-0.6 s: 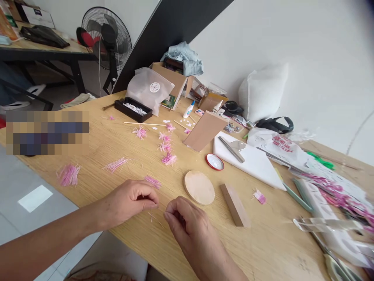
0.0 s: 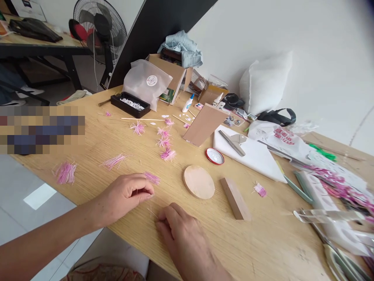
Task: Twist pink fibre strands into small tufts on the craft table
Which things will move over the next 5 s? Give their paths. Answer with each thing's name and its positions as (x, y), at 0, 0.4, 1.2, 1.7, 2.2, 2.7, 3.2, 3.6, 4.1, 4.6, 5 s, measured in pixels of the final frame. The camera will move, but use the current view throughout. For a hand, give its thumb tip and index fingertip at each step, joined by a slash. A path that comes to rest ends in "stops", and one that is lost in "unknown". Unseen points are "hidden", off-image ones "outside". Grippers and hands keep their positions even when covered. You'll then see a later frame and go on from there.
short pale fibre strand: (151, 208) (156, 210) (156, 197) (157, 186) (154, 176) hidden hidden hidden hidden hidden hidden
left hand: (149, 192)/(152, 200) (148, 194)/(151, 201) (148, 191)/(149, 201) (147, 180)/(150, 189) (142, 170)/(148, 172) (129, 183)/(139, 184) (129, 185)/(139, 187) (130, 184)/(139, 188) (132, 182)/(146, 168) (138, 180)/(147, 165) (139, 180)/(147, 166)
right hand: (167, 220)/(162, 227) (169, 215)/(165, 223) (171, 199)/(168, 204) (168, 192)/(164, 193) (168, 182)/(163, 187) (163, 178)/(160, 185) (163, 181)/(161, 186) (164, 182)/(161, 187) (175, 188)/(170, 176) (165, 202)/(165, 181) (164, 202)/(166, 182)

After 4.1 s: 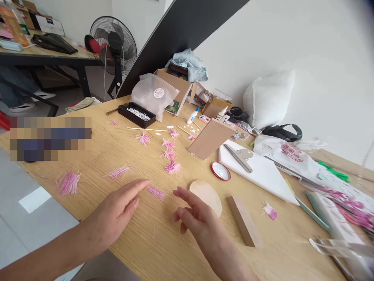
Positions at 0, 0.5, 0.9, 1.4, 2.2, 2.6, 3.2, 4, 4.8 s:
long pale fibre strand: hidden hidden hidden (137, 173) (135, 168) (139, 169) (132, 165) (194, 207) (232, 257)
left hand: (136, 196)/(151, 182) (143, 194)/(152, 178) (143, 195)/(152, 179) (129, 205)/(140, 206) (140, 228)/(129, 241) (140, 226)/(128, 241) (123, 188)/(134, 176) (184, 201)/(172, 209) (213, 230)/(204, 241)
right hand: (181, 206)/(175, 192) (170, 221)/(169, 196) (169, 222)/(170, 197) (181, 213)/(177, 206) (152, 173)/(149, 177) (160, 168)/(157, 174) (160, 160)/(159, 170) (196, 199)/(200, 212) (216, 236)/(219, 259)

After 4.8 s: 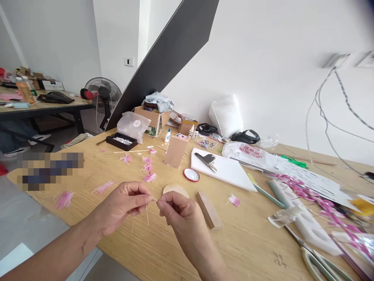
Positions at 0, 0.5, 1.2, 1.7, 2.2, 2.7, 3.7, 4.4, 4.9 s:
long pale fibre strand: (154, 201) (150, 211) (145, 213) (144, 214) (142, 221) (145, 222) (139, 215) (142, 217) (141, 224)
left hand: (153, 197)/(149, 205) (152, 203)/(149, 216) (145, 205)/(142, 216) (136, 211)/(145, 200) (139, 210)/(138, 223) (143, 217)/(149, 220) (134, 207)/(134, 219) (133, 216)/(139, 208) (139, 218)/(137, 226)
right hand: (159, 203)/(159, 215) (149, 204)/(151, 215) (151, 214)/(151, 225) (155, 215)/(157, 230) (154, 218)/(157, 234) (155, 220)/(159, 236) (160, 225)/(157, 213) (154, 221)/(155, 233) (151, 225)/(154, 237)

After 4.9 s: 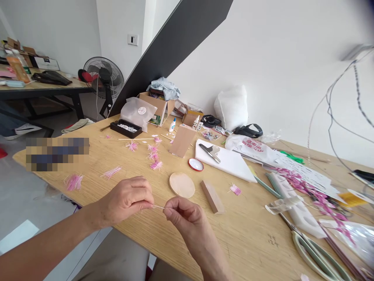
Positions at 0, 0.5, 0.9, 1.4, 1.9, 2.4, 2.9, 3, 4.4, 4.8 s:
long pale fibre strand: (158, 207) (157, 201) (153, 204) (152, 203) (155, 205) (155, 205) (153, 201) (153, 201) (144, 183) hidden
left hand: (154, 201)/(152, 208) (149, 191)/(144, 205) (149, 193)/(144, 206) (145, 195)/(146, 200) (154, 203)/(154, 207) (150, 200)/(144, 209) (149, 192)/(141, 206) (148, 192)/(140, 206) (129, 176)/(134, 179) (126, 180)/(133, 181)
right hand: (165, 208)/(168, 218) (169, 203)/(168, 210) (159, 210)/(157, 197) (160, 203)/(159, 213) (158, 204)/(160, 214) (161, 203)/(159, 212) (160, 202)/(154, 208) (161, 201)/(156, 209) (153, 185)/(151, 190) (153, 181)/(149, 186)

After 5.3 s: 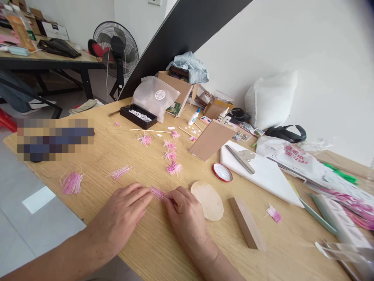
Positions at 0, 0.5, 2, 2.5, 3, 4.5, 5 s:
left hand: (141, 203)/(155, 196) (143, 206)/(162, 198) (140, 200)/(157, 192) (129, 208)/(142, 208) (138, 195)/(152, 196) (128, 204)/(145, 202) (128, 205)/(145, 202)
right hand: (168, 195)/(166, 205) (167, 196)/(164, 205) (181, 210)/(167, 206) (184, 210)/(174, 207) (183, 207)/(171, 204) (161, 188)/(162, 193) (157, 188)/(158, 194)

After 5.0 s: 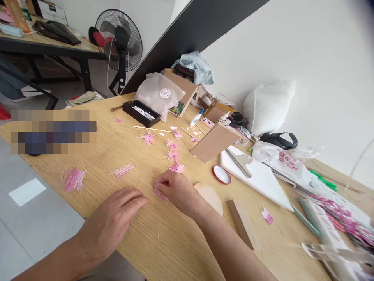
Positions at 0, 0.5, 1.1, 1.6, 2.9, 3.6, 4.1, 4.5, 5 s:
left hand: (132, 204)/(149, 201) (139, 210)/(148, 214) (137, 217)/(129, 234) (137, 219)/(129, 233) (137, 218)/(129, 234) (127, 192)/(133, 189) (135, 202)/(140, 211) stops
right hand: (160, 187)/(162, 194) (162, 174)/(156, 179) (155, 171)/(151, 178) (151, 169)/(149, 175) (141, 174)/(143, 181) (160, 177)/(153, 187) (176, 190)/(172, 199) (175, 192)/(168, 197) (176, 193)/(168, 199)

